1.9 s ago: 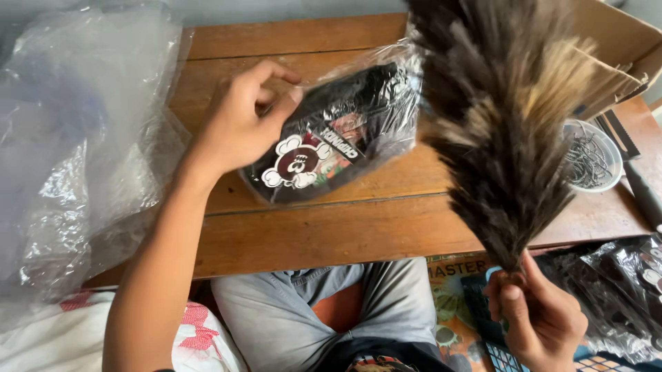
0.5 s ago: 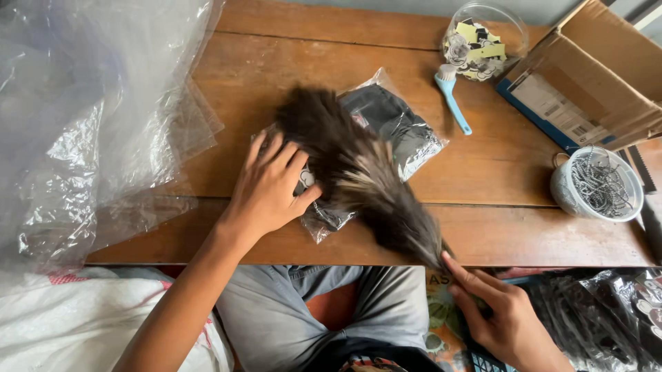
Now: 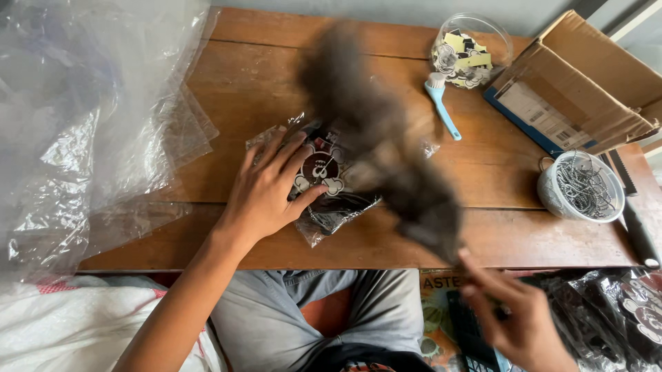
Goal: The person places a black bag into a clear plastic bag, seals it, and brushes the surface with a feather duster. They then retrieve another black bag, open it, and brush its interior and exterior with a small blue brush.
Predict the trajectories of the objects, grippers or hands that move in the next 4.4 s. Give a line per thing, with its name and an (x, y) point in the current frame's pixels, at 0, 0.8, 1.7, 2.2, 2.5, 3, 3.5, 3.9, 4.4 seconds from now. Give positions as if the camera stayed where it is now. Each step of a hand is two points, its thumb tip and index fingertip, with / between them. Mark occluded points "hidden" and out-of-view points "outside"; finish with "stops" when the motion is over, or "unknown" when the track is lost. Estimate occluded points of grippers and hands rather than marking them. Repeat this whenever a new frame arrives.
plastic-wrapped black pouch with skull tag: (336, 165) (378, 134) (351, 150) (354, 149) (360, 148) (361, 145) (354, 152) stops
brown feather duster: (385, 150) (366, 174) (435, 159) (469, 140) outside (650, 165) (646, 170) (642, 175) (642, 175)
left hand: (325, 187)/(310, 148) (383, 206)/(374, 159) (340, 218)/(353, 200) (340, 215)/(353, 199) (343, 217)/(356, 196) (352, 224)/(350, 194) (346, 226)/(331, 182) (290, 190)/(251, 166) (303, 197)/(282, 183)
right hand: (468, 294)/(464, 253) (460, 296)/(455, 254) (484, 279)/(487, 240) (535, 271)/(541, 237) outside outside unknown

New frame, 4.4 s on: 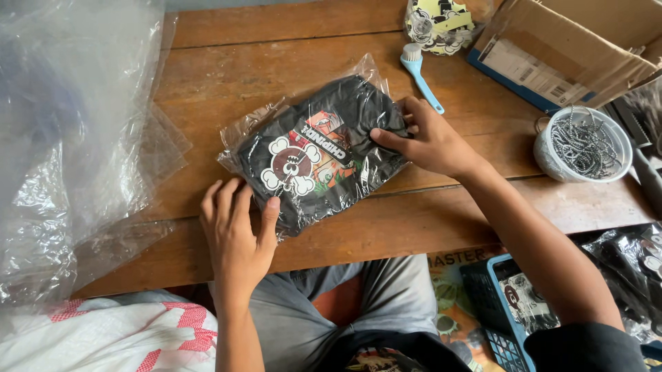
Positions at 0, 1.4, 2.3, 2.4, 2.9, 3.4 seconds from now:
plastic-wrapped black pouch with skull tag: (323, 150) (446, 230) outside outside outside outside
left hand: (276, 200)/(254, 188) (374, 256)/(362, 227) (492, 306)/(496, 281) (483, 303)/(488, 280) (469, 300)/(471, 279) (455, 301)/(458, 278)
right hand: (370, 139)/(389, 124) (484, 263)/(477, 251) outside outside outside outside

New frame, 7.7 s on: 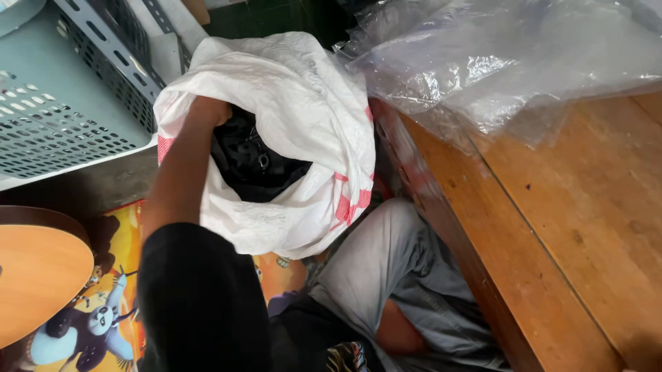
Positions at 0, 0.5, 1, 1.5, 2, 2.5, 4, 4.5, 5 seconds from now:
black pouch with Shanks print: hidden (208, 140) (364, 149) outside outside outside outside outside outside
left hand: (230, 112)/(231, 110) (200, 112)/(222, 108) (380, 121)/(332, 114) outside outside outside outside outside outside

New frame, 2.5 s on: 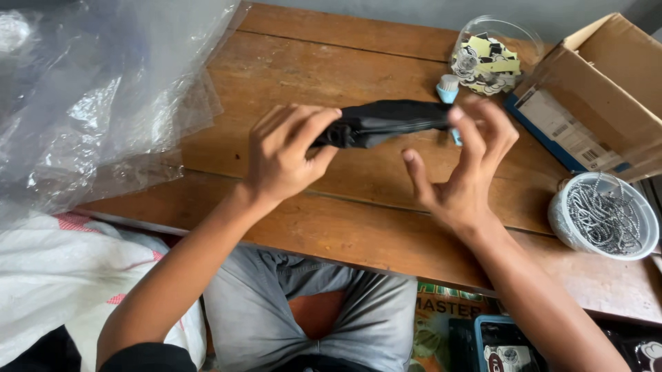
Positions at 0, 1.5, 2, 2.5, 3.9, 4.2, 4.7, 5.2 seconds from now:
black pouch with Shanks print: (383, 122) (386, 105) (373, 106) (378, 104) (347, 103) (349, 107) (391, 116) (390, 110)
left hand: (336, 133)/(339, 114) (360, 155)/(373, 164) (349, 154)/(366, 163) (380, 167)/(375, 127) (356, 138)/(355, 123) (359, 135)/(351, 135) (394, 71)/(380, 80) (401, 83)/(386, 86)
right hand: (408, 150)/(456, 106) (405, 151)/(413, 151) (424, 138)/(429, 136) (397, 152)/(405, 152) (403, 142)/(407, 143) (429, 126)/(434, 126) (365, 169)/(389, 150) (386, 151)/(385, 140)

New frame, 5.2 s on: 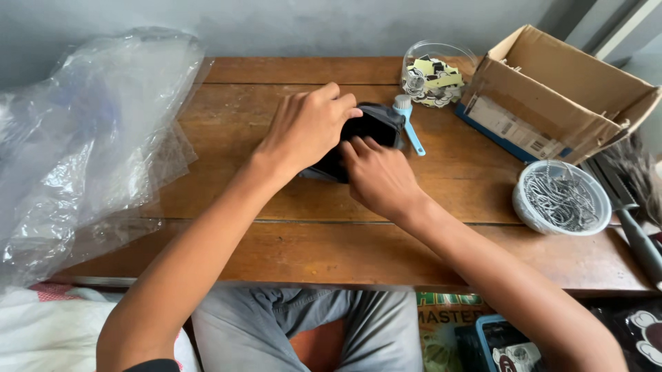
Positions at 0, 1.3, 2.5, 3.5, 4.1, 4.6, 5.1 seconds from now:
black pouch with Shanks print: (352, 134) (303, 129) (291, 119) (290, 167) (287, 168) (293, 164) (294, 164)
black shoulder strap with hooks: hidden (360, 208) (331, 212) stops
small blue brush: (409, 124) (409, 124) (405, 118) (334, 125) (356, 143) (304, 189) (281, 202)
left hand: (356, 110)/(344, 114) (319, 139)/(312, 142) (304, 148)/(309, 136) (281, 152)/(275, 128) (282, 154)/(269, 142) stops
right hand: (356, 171)/(353, 161) (358, 199)/(364, 195) (399, 144)/(409, 127) (344, 130)/(344, 124) (358, 134)/(363, 135) (305, 186)/(311, 188) (285, 195)/(294, 204)

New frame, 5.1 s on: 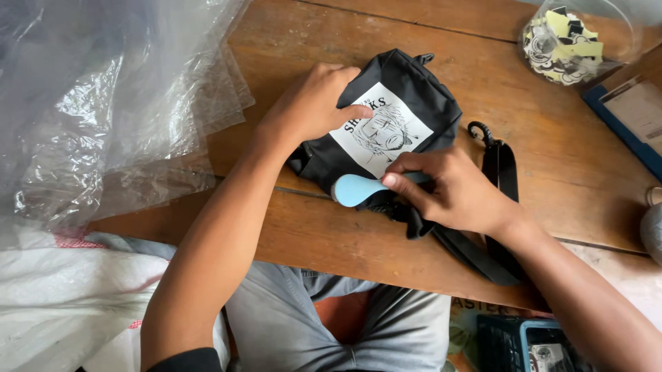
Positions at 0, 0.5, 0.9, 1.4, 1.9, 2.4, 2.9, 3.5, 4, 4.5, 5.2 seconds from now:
black pouch with Shanks print: (378, 129) (381, 130) (381, 143) (395, 159) (395, 161) (394, 163) (394, 163) (398, 159) (379, 136) (380, 138) (385, 141)
small blue brush: (374, 186) (384, 183) (430, 106) (400, 127) (419, 105) (464, 92) (464, 97) (512, 86) (504, 113) (486, 131) (451, 194)
left hand: (368, 110)/(351, 97) (369, 98)/(358, 73) (361, 86)/(373, 67) (373, 103)/(396, 84) (371, 105)/(392, 78) (371, 105)/(391, 76) (370, 108)/(386, 67) (375, 108)/(389, 55) (348, 90)/(373, 48) (341, 99)/(378, 67) (357, 104)/(381, 85)
right hand: (386, 180)/(389, 191) (396, 181)/(400, 185) (443, 111)/(451, 112) (422, 128)/(419, 129) (440, 111)/(441, 106) (479, 100)/(484, 99) (478, 110)/(484, 105) (530, 86)/(533, 91) (529, 111)/(523, 110) (508, 140)/(511, 145) (475, 201)/(474, 209)

